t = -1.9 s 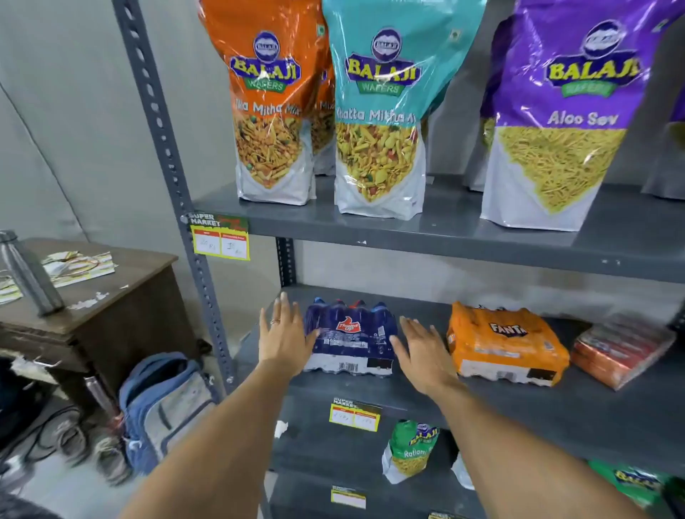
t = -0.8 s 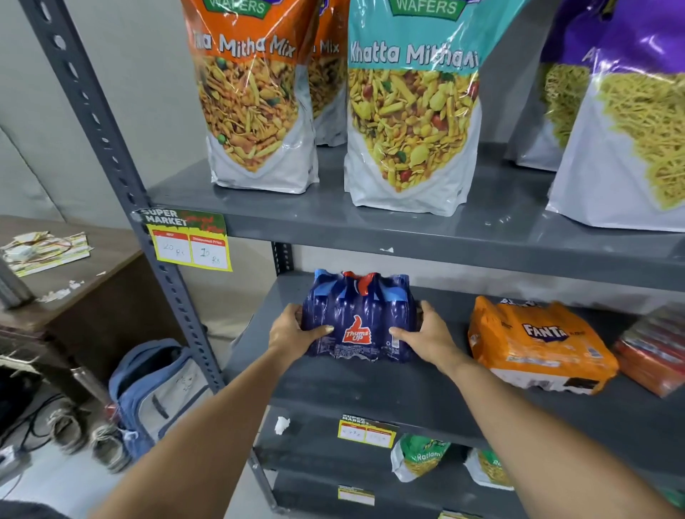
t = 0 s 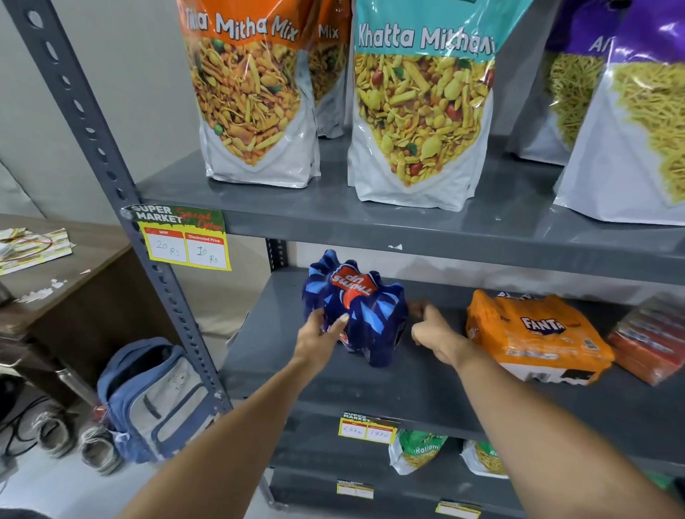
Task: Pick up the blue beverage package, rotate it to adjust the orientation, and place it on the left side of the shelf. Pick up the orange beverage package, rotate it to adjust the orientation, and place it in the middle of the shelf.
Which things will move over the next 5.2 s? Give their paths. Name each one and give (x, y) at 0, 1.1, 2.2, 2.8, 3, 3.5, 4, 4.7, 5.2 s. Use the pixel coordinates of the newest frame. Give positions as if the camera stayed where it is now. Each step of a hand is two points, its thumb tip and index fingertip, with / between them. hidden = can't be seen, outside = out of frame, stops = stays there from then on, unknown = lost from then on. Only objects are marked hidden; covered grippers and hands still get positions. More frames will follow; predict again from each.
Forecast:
blue Thums Up bottle pack: (355, 306) (339, 304) (323, 341) stops
orange Fanta bottle pack: (538, 337) (538, 337) (538, 337) (529, 338) (536, 341) (537, 334) (523, 340) (522, 336) (507, 337)
left hand: (347, 318)/(334, 314) (296, 262)/(294, 272) (311, 294)/(299, 291) (524, 329)/(491, 338) (530, 348)/(505, 347) (529, 372)/(501, 357) (514, 347)/(505, 360) (528, 306)/(505, 312) (483, 296)/(466, 287)
right hand: (420, 338)/(407, 312) (370, 290)/(376, 264) (419, 333)/(423, 310) (585, 338)/(589, 331) (589, 351)/(594, 352) (594, 387)/(608, 351) (610, 377)/(586, 332) (585, 322)/(578, 316) (575, 323)/(565, 302)

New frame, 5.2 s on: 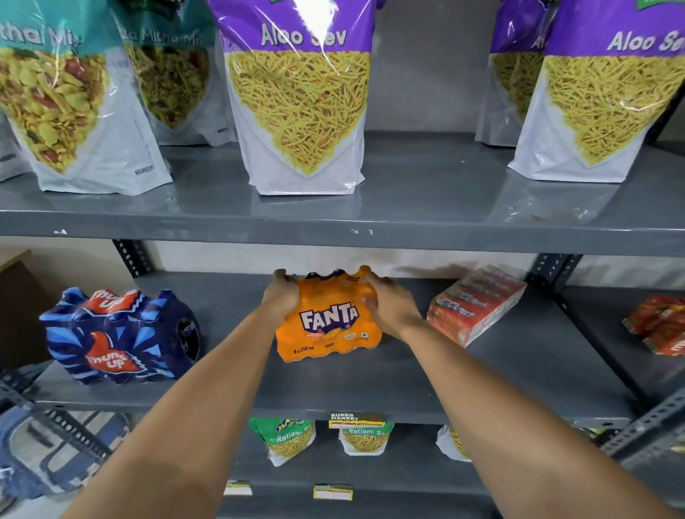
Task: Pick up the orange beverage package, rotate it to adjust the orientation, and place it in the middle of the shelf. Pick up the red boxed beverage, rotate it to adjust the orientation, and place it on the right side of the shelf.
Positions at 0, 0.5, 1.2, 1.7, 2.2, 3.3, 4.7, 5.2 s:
orange Fanta bottle pack: (329, 317) (323, 345) (317, 346) stops
red Maaza juice box pack: (476, 304) (476, 304) (473, 304) (469, 304) (483, 310) (471, 325) (501, 355) (510, 359)
left hand: (288, 279)/(283, 273) (287, 293)/(286, 290) (421, 305)/(394, 309) (474, 309)/(452, 317) (494, 335)/(460, 307) (500, 314)/(474, 298) (489, 332)/(468, 339) (496, 336)/(474, 342)
right hand: (363, 296)/(362, 278) (359, 332)/(364, 312) (493, 293)/(491, 299) (505, 296)/(543, 285) (524, 316)/(533, 296) (527, 333)/(517, 334) (549, 337)/(571, 324) (563, 342)/(586, 331)

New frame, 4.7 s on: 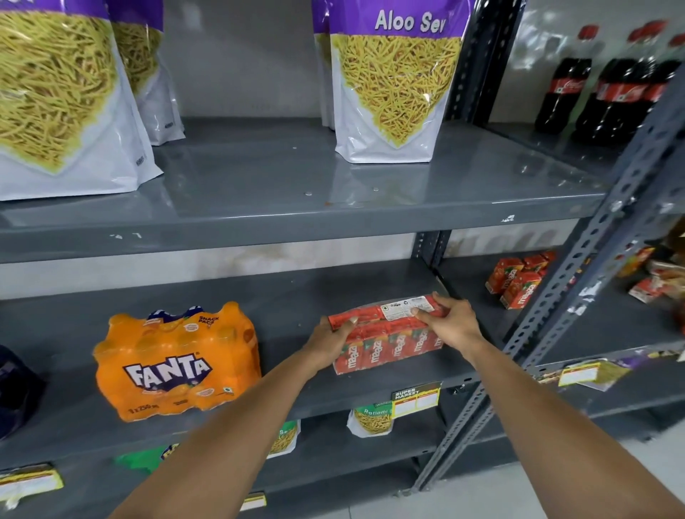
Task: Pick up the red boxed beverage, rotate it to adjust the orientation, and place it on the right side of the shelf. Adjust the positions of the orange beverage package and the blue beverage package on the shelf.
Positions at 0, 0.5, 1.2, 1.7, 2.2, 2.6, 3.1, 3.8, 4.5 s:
blue Thums Up bottle pack: (15, 392) (15, 392) (15, 392) (15, 392) (15, 392) (15, 392) (15, 392) outside (33, 381)
orange Fanta bottle pack: (179, 361) (179, 361) (179, 361) (181, 364) (223, 357) (232, 356) (225, 356) stops
red Maaza juice box pack: (386, 333) (395, 335) (389, 336) (414, 330) stops
left hand: (357, 316)/(345, 325) (364, 319)/(351, 327) (348, 321)/(332, 321) (150, 322)/(124, 325) (185, 317)/(169, 324) (196, 316)/(179, 323) outside outside outside
right hand: (410, 312)/(434, 296) (422, 314)/(445, 300) (424, 318)/(427, 312) (208, 333)/(217, 310) (254, 328)/(251, 306) (264, 328)/(265, 305) (191, 306)/(225, 312) outside (30, 367)/(49, 347)

